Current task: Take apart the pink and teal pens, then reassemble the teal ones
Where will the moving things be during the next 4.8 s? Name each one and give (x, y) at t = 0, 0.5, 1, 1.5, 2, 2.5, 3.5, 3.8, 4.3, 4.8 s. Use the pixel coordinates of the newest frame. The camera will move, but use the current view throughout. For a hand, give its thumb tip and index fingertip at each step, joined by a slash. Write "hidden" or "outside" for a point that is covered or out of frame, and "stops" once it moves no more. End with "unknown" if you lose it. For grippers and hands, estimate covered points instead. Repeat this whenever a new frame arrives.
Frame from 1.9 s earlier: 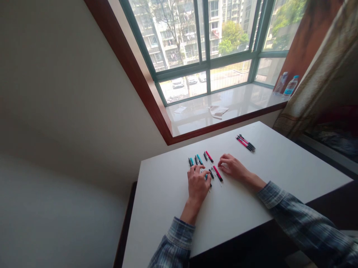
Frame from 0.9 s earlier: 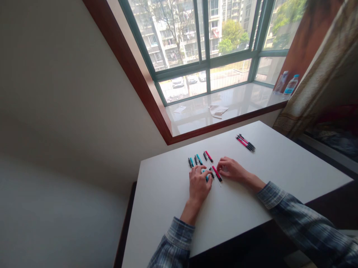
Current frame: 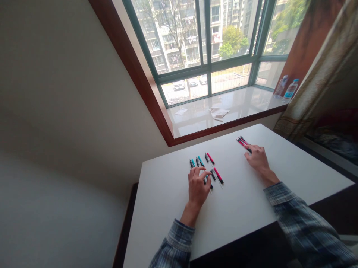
pink pen barrel with black grip: (244, 146) (242, 146) (241, 149) (230, 150) (212, 154) (204, 159) (205, 160) (206, 162) stops
left hand: (209, 176)/(212, 175) (207, 176)/(210, 175) (206, 176)/(210, 175) (205, 175)/(208, 174) (200, 167)/(198, 161) (199, 166)/(199, 169) (196, 164)/(197, 173) (196, 165)/(197, 174) (200, 166)/(201, 174) (200, 165)/(201, 164)
right hand: (247, 152)/(244, 147) (244, 153)/(241, 150) (244, 153)/(243, 146) (230, 152)/(229, 151) (211, 155)/(213, 155) (211, 155)/(210, 157) (210, 160)/(210, 162) (210, 163)/(209, 165) (207, 169)/(207, 173) (207, 166)/(206, 170)

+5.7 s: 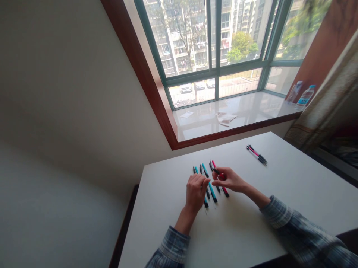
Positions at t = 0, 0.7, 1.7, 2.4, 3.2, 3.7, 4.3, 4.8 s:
pink pen barrel with black grip: (219, 173) (219, 172) (223, 156) (215, 170) (210, 185) (208, 183) (207, 179) (207, 179)
small metal pen tip: (209, 180) (212, 177) (219, 157) (219, 161) stops
left hand: (208, 178)/(205, 188) (210, 178)/(214, 184) (200, 178)/(203, 181) (199, 175)/(201, 170) (200, 176)/(205, 179) (200, 176)/(206, 177) (198, 176)/(199, 175) (200, 176)/(199, 178)
right hand: (212, 184)/(215, 181) (211, 178)/(212, 177) (221, 159)/(220, 158) (212, 166)/(207, 170) (206, 181)/(209, 188) (204, 182)/(204, 190) (205, 181)/(204, 184) (205, 180)/(204, 184)

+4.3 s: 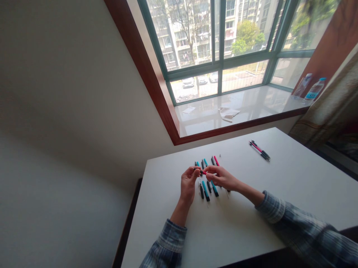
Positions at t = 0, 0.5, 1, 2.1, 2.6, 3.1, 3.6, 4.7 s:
pink pen barrel with black grip: (208, 173) (208, 173) (208, 173) (213, 171) (214, 172) (215, 171) stops
black pen top with clip: (198, 170) (198, 170) (200, 170) (200, 170) (200, 170) (200, 169) (191, 166) (185, 172)
left hand: (199, 170)/(200, 169) (201, 170)/(201, 172) (201, 171)/(200, 169) (203, 171)/(201, 171) (203, 170)/(201, 172) (199, 168)/(197, 170) (188, 166)/(187, 164) (192, 166)/(191, 168)
right hand: (206, 175)/(205, 178) (206, 174)/(205, 178) (207, 172)/(208, 179) (206, 174)/(207, 173) (206, 174)/(207, 174) (207, 173)/(209, 171) (208, 172)/(208, 173) (208, 172)/(208, 175)

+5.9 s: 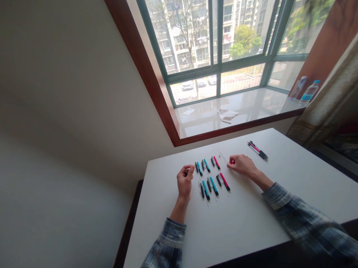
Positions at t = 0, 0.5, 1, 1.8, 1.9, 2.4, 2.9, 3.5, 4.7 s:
pink pen barrel with black grip: (233, 162) (232, 158) (231, 161) (231, 160) (228, 164) (221, 173) (231, 156) (228, 157) (216, 179)
black pen top with clip: (186, 173) (186, 173) (187, 173) (194, 176) (199, 178) (206, 181) (204, 181) (201, 177) (203, 173)
left hand: (194, 166)/(194, 168) (193, 166)/(193, 169) (194, 166)/(193, 169) (204, 171)/(202, 173) (208, 174)/(206, 176) (213, 179)/(211, 181) (211, 178)/(212, 179) (205, 172)/(208, 172) (203, 169)/(202, 168)
right hand: (229, 164)/(231, 166) (227, 159)/(225, 158) (226, 162)/(224, 163) (222, 161)/(221, 162) (219, 165)/(218, 165) (212, 179)/(211, 177) (224, 155)/(223, 155) (223, 157)/(222, 156) (208, 180)/(204, 179)

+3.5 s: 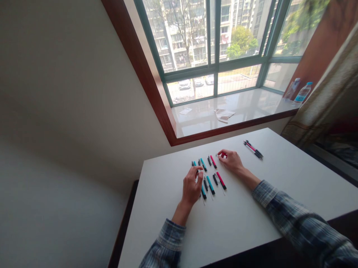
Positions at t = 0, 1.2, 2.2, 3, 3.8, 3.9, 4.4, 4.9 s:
pink pen barrel with black grip: (224, 156) (212, 178) (212, 178) (223, 161) (223, 162) (223, 162) (223, 161) (210, 168)
black pen top with clip: (197, 176) (199, 172) (200, 173) (217, 158) stops
left hand: (202, 172)/(204, 171) (200, 168)/(198, 167) (200, 169)/(201, 165) (198, 168)/(199, 166) (198, 168)/(199, 168) (198, 169)/(199, 168) (199, 168)/(200, 168) (205, 172)/(205, 167)
right hand: (219, 156)/(218, 155) (205, 179)/(201, 179) (206, 178)/(201, 178) (217, 161)/(215, 162) (218, 162)/(217, 164) (219, 162)/(217, 164) (218, 161)/(215, 160) (212, 170)/(206, 163)

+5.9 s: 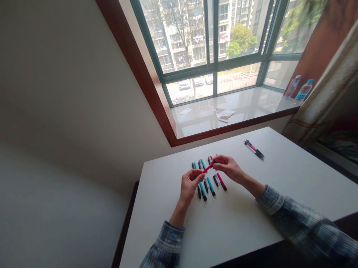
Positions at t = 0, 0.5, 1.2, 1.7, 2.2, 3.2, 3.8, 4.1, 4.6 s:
pink pen barrel with black grip: (210, 167) (211, 159) (224, 158) stops
right hand: (214, 166)/(212, 160) (218, 159)/(219, 156) (227, 160)/(226, 160) (225, 161)/(224, 161) (225, 162)/(223, 162) (210, 177)/(209, 176) (218, 165)/(217, 165) (222, 155)/(221, 156) (221, 159)/(219, 160)

